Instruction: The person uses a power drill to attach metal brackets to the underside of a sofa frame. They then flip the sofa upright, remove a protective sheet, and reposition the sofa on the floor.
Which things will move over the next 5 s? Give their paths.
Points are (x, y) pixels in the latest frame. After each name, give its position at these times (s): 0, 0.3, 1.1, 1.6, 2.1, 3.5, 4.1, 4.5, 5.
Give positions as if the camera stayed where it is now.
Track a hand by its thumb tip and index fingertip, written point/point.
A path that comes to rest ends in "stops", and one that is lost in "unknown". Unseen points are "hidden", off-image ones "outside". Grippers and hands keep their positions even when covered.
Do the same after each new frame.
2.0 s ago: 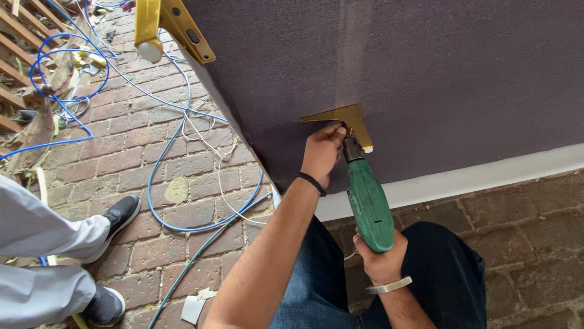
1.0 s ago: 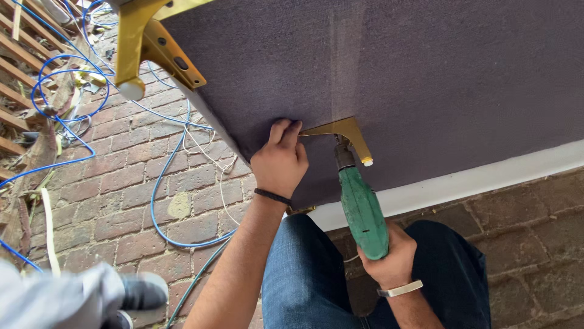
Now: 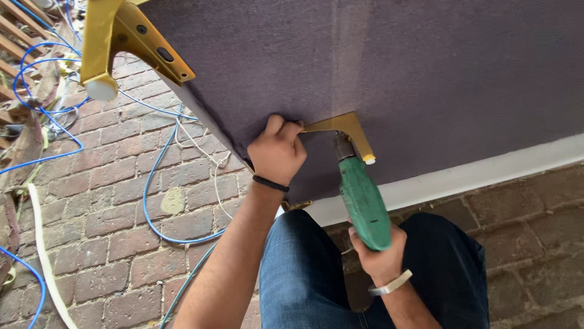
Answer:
green power drill: (363, 201) (364, 197) (379, 210) (388, 211) (396, 207) (393, 196) (381, 198) (348, 214) (345, 215)
left hand: (293, 133)/(301, 125) (290, 128)/(297, 128) (315, 143)/(314, 136) (331, 132)/(334, 134) (343, 115)/(355, 124) (360, 113)/(371, 117) (321, 123)/(325, 118) (279, 146)/(285, 122) (279, 142)/(288, 131)
right hand: (354, 229)/(358, 218) (357, 229)/(364, 223) (375, 250)/(375, 239) (378, 250)/(382, 234) (386, 248)/(388, 229) (379, 230)/(383, 219) (368, 228)/(372, 214) (339, 241)/(344, 236) (339, 242)/(346, 234)

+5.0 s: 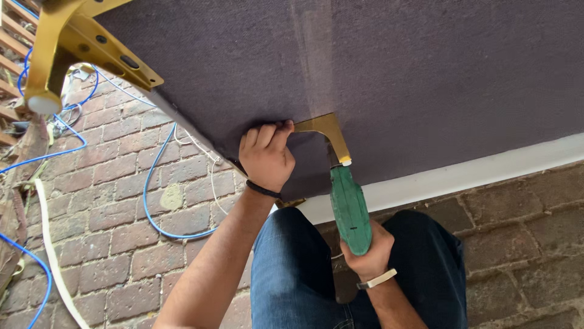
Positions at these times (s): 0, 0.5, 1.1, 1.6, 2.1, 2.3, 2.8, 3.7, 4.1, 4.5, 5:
green power drill: (349, 207) (352, 196) (353, 197) (351, 192) (361, 211) (363, 219) (440, 311) hidden hidden hidden hidden
left hand: (281, 134)/(290, 122) (286, 136)/(296, 118) (284, 134)/(295, 122) (274, 126)/(288, 120) (277, 121)/(287, 123) (271, 128)/(282, 119) (299, 177)/(302, 149) outside unknown
right hand: (344, 233)/(350, 225) (343, 223)/(350, 216) (347, 226)/(353, 215) (345, 220)/(352, 213) (355, 243)/(358, 235) (359, 253)/(360, 243) outside/(420, 302) unknown

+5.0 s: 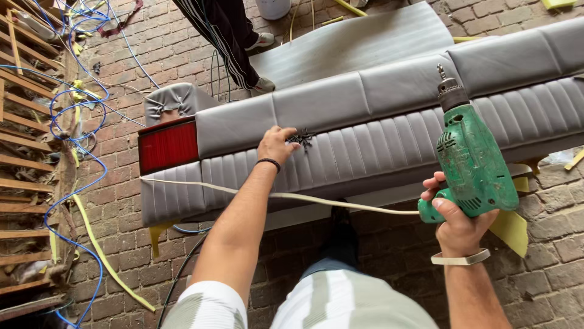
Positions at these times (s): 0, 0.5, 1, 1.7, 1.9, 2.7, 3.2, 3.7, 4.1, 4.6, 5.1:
green power drill: (472, 158) (412, 134) (388, 132) (395, 131) (396, 132) (402, 134) stops
left hand: (296, 145)/(291, 131) (287, 154)/(288, 156) (270, 166)/(276, 163) (268, 165)/(260, 169) (272, 166)/(263, 171) (254, 161)/(259, 156) (273, 167)/(269, 170) (271, 168)/(277, 172) (284, 163)/(275, 161) (281, 163)/(278, 165) (290, 167)/(287, 167)
right hand: (440, 198)/(449, 173) (410, 166)/(400, 149) (391, 159)/(378, 152) (398, 158)/(385, 153) (399, 159)/(387, 153) (405, 160)/(392, 154) stops

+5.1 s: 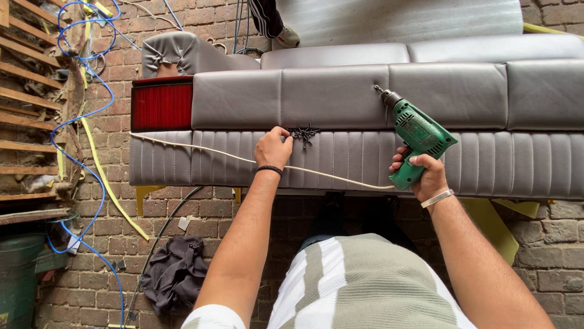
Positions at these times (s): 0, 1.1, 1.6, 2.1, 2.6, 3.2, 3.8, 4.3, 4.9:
green power drill: (421, 131) outside outside outside outside outside outside outside outside
left hand: (289, 139)/(286, 138) (461, 98)/(464, 110) outside outside outside outside outside outside outside
right hand: (413, 161)/(402, 149) outside outside outside outside outside outside outside outside

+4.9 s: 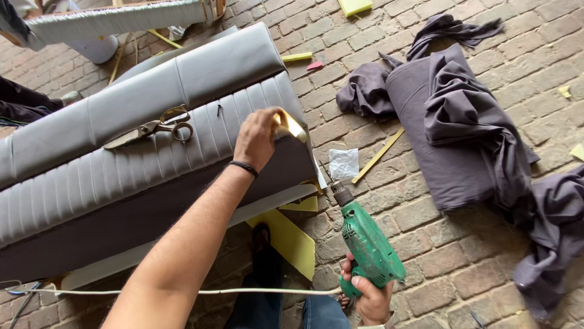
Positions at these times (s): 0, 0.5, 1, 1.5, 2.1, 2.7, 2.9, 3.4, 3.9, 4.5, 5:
green power drill: (369, 245) (346, 247) (347, 231) (344, 216) (344, 220) (344, 215) (342, 217) (315, 230) (315, 226) (316, 230) (309, 220)
gold metal sofa leg bracket: (290, 124) (302, 145) (302, 150) (300, 153) (291, 153) (263, 172) stops
black screw: (321, 164) (312, 170) (316, 157) (318, 150) (323, 160) hidden hidden hidden hidden hidden hidden
black screw: (219, 111) (219, 111) (219, 111) (219, 111) (219, 111) (219, 111) (219, 111) (226, 126) (253, 172) (261, 178) (266, 167)
left hand: (275, 125)/(278, 112) (293, 138)/(293, 133) (295, 136)/(298, 131) (299, 135)/(300, 133) (296, 144)/(298, 114) (300, 151)/(302, 119) (307, 160)/(302, 122) (237, 120)/(234, 117) (262, 157)/(270, 157) (272, 159)/(279, 167) (274, 154)/(282, 156)
right hand: (356, 281)/(357, 253) (333, 279)/(337, 252) (331, 260)/(336, 236) (328, 243)/(331, 221) (329, 237)/(332, 225) (330, 228)/(331, 216) (329, 239)/(330, 229) (304, 258)/(307, 241) (305, 255)/(306, 237) (306, 254)/(307, 239) (297, 243)/(298, 230)

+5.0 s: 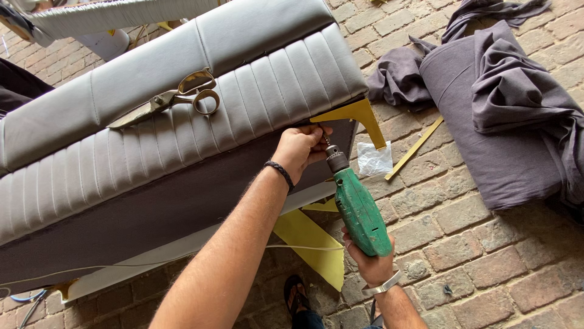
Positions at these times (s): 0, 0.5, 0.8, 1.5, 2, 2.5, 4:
green power drill: (360, 210) (361, 216) (351, 212) (357, 216) (371, 215) (386, 222) (432, 204)
left hand: (320, 129)/(329, 132) (281, 97)/(281, 102) (276, 106)/(274, 106) (265, 86)/(249, 62) (271, 64)/(270, 60) (326, 128)/(328, 119) (407, 94)/(416, 100)
right hand: (346, 238)/(348, 222) (349, 235)/(351, 224) (345, 232)/(346, 219) (352, 241)/(356, 228) (361, 243)/(366, 237) (372, 251)/(375, 238) (400, 227)/(414, 203)

